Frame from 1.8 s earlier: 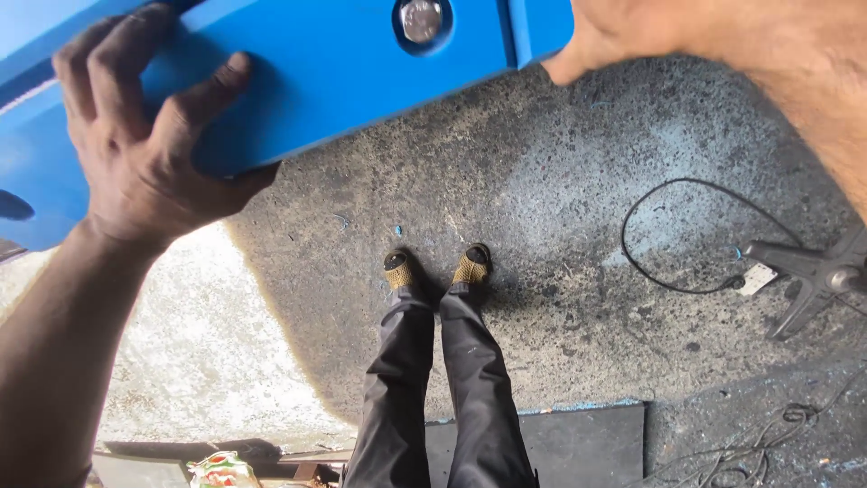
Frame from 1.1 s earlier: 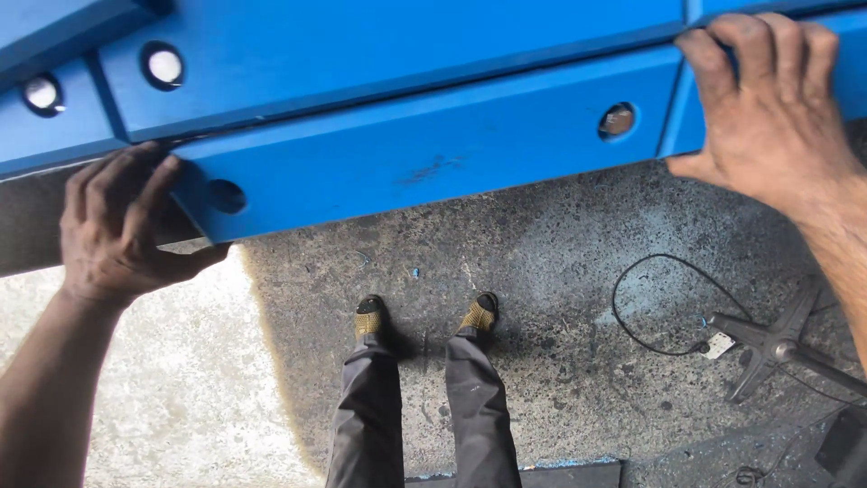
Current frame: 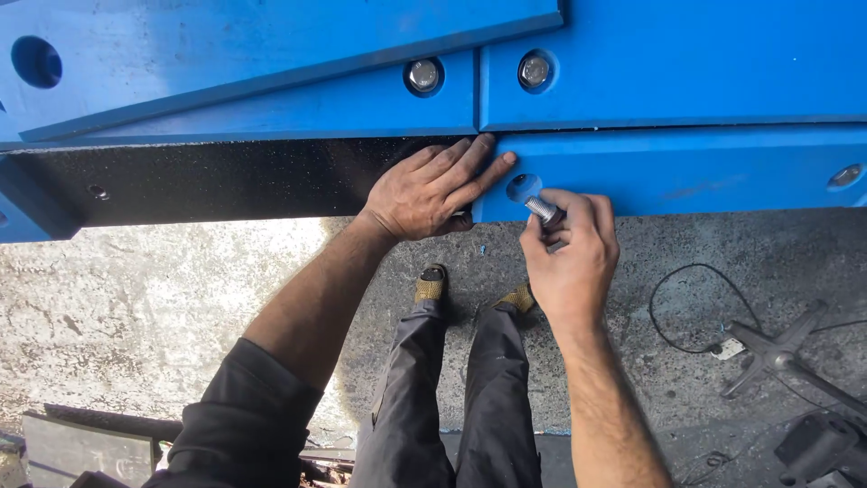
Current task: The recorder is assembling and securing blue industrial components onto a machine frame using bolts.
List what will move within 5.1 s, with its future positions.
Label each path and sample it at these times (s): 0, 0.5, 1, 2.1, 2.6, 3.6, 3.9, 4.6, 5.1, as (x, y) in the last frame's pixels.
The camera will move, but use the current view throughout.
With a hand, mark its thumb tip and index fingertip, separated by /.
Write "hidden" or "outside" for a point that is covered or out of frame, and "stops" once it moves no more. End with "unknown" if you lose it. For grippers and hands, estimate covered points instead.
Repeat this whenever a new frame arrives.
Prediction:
long blue beveled plastic strip: (677, 171) (680, 175) (678, 176) (681, 177) (684, 182) (691, 178) (688, 174) (680, 183) (658, 175)
silver hex bolt: (545, 210) (521, 199) (518, 192) (521, 194) (523, 196) (525, 196) (522, 190) (522, 205) (502, 200)
left hand: (470, 234)/(510, 158) (464, 241)/(509, 166) (460, 245)/(509, 169) (460, 246)/(508, 173) (464, 245)/(512, 172) (466, 241)/(504, 172) (467, 231)/(502, 165) (471, 230)/(462, 170) (453, 229)/(443, 191)
right hand: (532, 216)/(552, 194) (508, 206)/(529, 183) (510, 206)/(527, 187) (508, 197)/(538, 208) (525, 202)/(538, 215) (519, 193)/(538, 205) (510, 191)/(541, 188) (526, 210)/(525, 228) (562, 213)/(562, 212)

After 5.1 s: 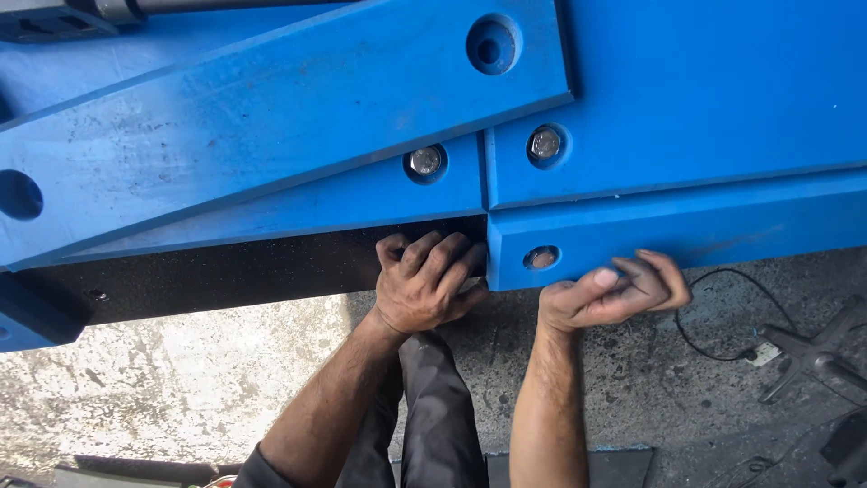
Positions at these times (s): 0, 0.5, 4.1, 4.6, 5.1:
long blue beveled plastic strip: (704, 225) (736, 217) stops
long blue beveled plastic strip: (257, 119) (257, 119) (352, 218) (371, 213) (370, 220)
right hand: (609, 274)/(605, 265) (529, 256)/(565, 247) (518, 223)/(572, 152) (526, 219)/(585, 150) (524, 217)/(587, 155)

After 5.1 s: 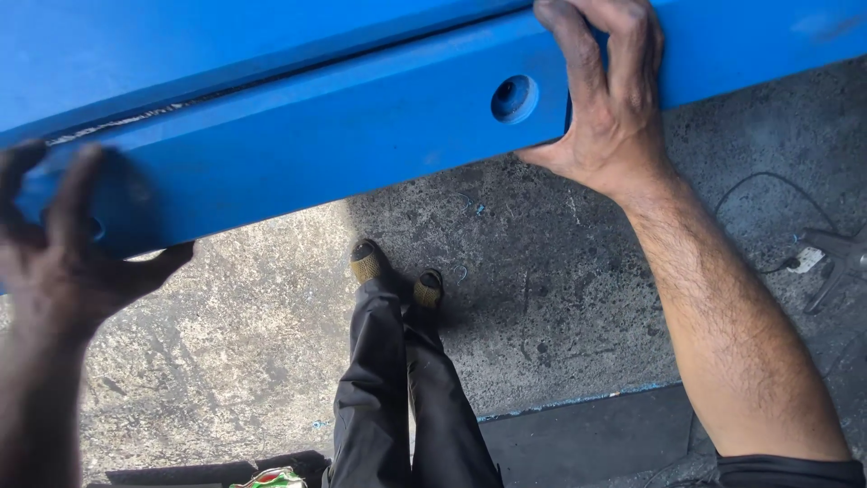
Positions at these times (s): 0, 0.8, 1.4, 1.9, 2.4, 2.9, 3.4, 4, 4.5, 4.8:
long blue beveled plastic strip: (298, 156) (338, 147) (324, 147) (325, 139) (324, 138) (324, 137) (326, 133) (322, 130) stops
silver hex bolt: hidden hidden outside (508, 82) (499, 79) (506, 82) (513, 71) (501, 69) (511, 60) (513, 60)
left hand: (197, 230)/(132, 138) (394, 189)/(393, 100) (383, 171)/(380, 87) (381, 189)/(385, 80) (384, 196)/(390, 83) (383, 189)/(388, 79) (385, 186)/(389, 75) (386, 183)/(390, 72) (381, 184)/(391, 69) (386, 179)/(391, 64)
right hand: (497, 134)/(550, 19) outside outside (510, 101)/(537, 73) (504, 104)/(521, 74) (502, 82)/(538, 90) (510, 79)/(533, 102) (503, 80)/(543, 78) (509, 84)/(537, 91) (507, 74)/(535, 90)

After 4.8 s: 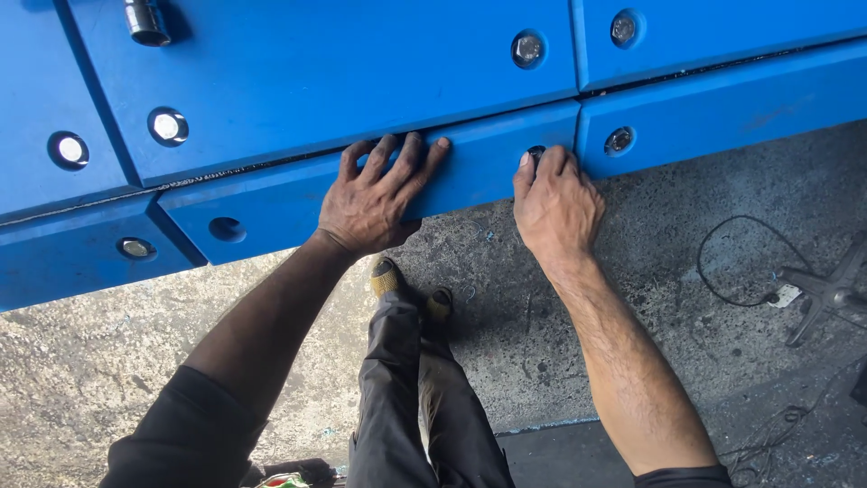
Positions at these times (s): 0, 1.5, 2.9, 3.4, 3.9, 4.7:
long blue beveled plastic strip: (379, 187) (436, 168) (436, 210) (442, 216) (475, 210) (502, 208)
silver hex bolt: (535, 155) (609, 177) (609, 177) (609, 177) (609, 177) (624, 191)
left hand: (422, 232)/(442, 149) (441, 212)/(470, 127) (315, 270)/(278, 209) (329, 274)/(300, 210) (332, 268)/(305, 201) (349, 273)/(328, 212)
right hand: (526, 160)/(546, 172) (586, 179)/(621, 92) unknown

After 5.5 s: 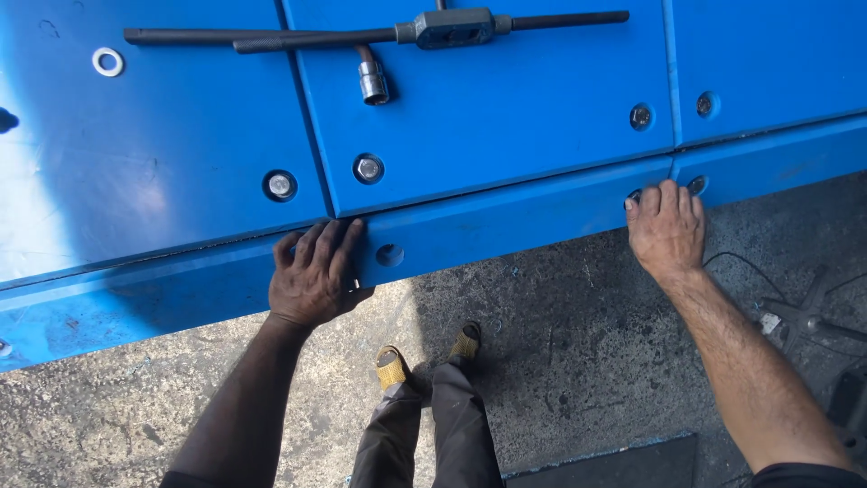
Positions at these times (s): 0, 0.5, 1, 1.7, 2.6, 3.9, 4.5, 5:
long blue beveled plastic strip: (518, 222) (512, 224) (516, 225) (500, 218) (502, 203) (510, 194) stops
silver hex bolt: (634, 199) hidden hidden (601, 182) stops
silver hex bolt: hidden hidden hidden (383, 253) (384, 235) (392, 225) stops
left hand: (372, 291)/(356, 224) (366, 291)/(351, 228) (372, 298)/(361, 234) (372, 293)/(360, 220) (373, 278)/(365, 203) (376, 277)/(366, 199) (377, 271)/(364, 198) (383, 272)/(372, 198)
right hand: (627, 205)/(650, 202) outside outside (380, 257)/(387, 246) (383, 226)/(406, 236) (383, 232)/(409, 238) (383, 231)/(408, 236) (391, 234)/(412, 233)

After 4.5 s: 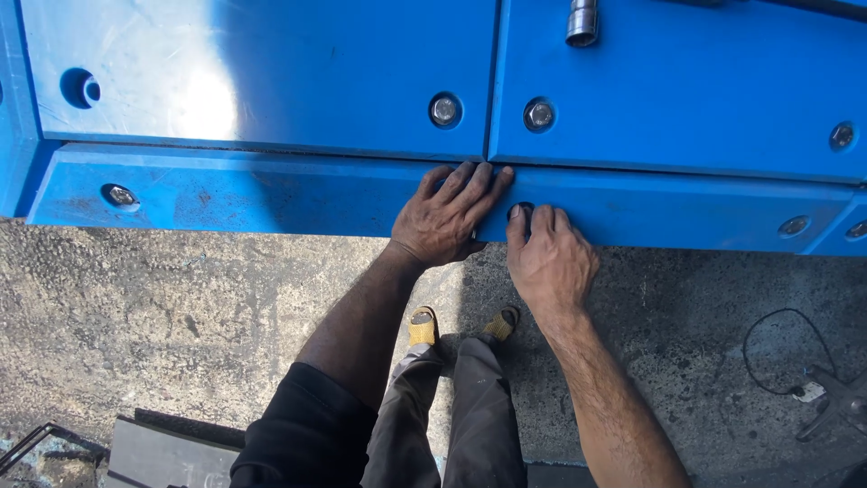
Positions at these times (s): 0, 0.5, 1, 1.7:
left hand: (485, 254)/(506, 176) (489, 257)/(510, 178) (500, 258)/(515, 180) (502, 257)/(516, 176)

